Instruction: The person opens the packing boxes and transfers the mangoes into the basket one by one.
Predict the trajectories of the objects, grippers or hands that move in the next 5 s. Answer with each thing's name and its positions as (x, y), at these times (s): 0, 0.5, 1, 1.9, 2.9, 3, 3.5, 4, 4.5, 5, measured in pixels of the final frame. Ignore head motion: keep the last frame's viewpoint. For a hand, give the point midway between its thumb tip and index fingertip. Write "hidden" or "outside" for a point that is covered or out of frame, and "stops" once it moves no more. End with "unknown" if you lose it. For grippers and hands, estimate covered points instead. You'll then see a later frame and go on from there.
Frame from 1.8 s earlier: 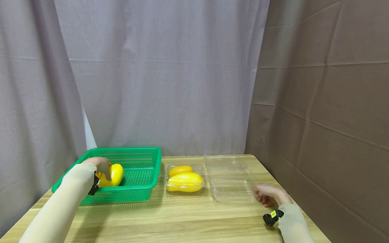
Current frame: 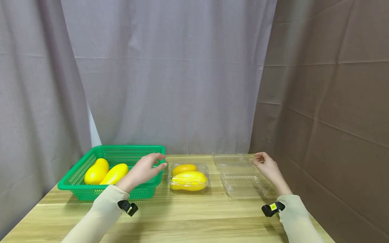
left hand: (174, 160) (188, 162) (188, 166) (189, 171) (190, 175) (190, 175) (191, 176) (192, 178) stops
right hand: (258, 156) (222, 162) (211, 172) (212, 174) (214, 177) (214, 178) (216, 179) (218, 181) stops

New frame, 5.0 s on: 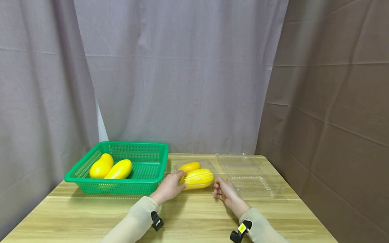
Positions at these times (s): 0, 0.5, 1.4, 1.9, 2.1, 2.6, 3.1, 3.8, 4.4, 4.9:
large yellow mango: (198, 179) (197, 181) (196, 181) (196, 184) (196, 186) stops
small orange-yellow mango: (190, 167) (190, 168) (192, 169) (191, 171) (191, 173) stops
left hand: (194, 178) (193, 177) (192, 175) (191, 183) (190, 184) (190, 172) (188, 150) (188, 155) (192, 169) (192, 170)
right hand: (221, 181) (220, 185) (220, 187) (221, 189) (220, 192) stops

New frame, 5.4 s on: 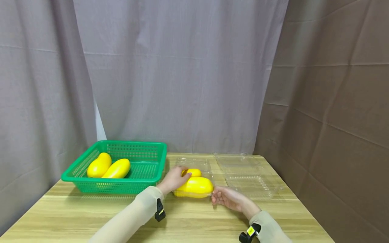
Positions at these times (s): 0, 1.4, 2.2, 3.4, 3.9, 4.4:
large yellow mango: (194, 187) (196, 187) (189, 152) (143, 162) (141, 169) (140, 170)
left hand: (197, 171) (208, 182) (198, 146) (154, 158) (152, 166) (152, 167)

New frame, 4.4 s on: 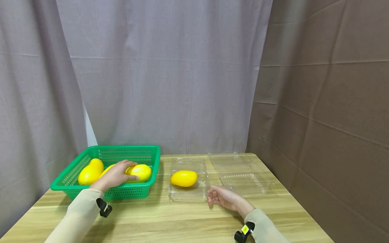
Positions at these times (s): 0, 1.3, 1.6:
large yellow mango: (134, 174) (138, 163) hidden
left hand: (146, 170) (150, 157) unknown

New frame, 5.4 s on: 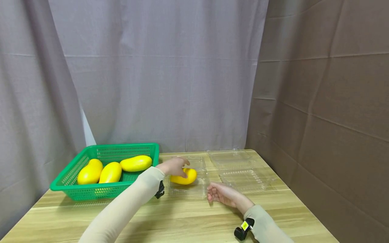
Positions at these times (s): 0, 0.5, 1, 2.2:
left hand: (195, 170) (196, 175) (199, 181) unknown

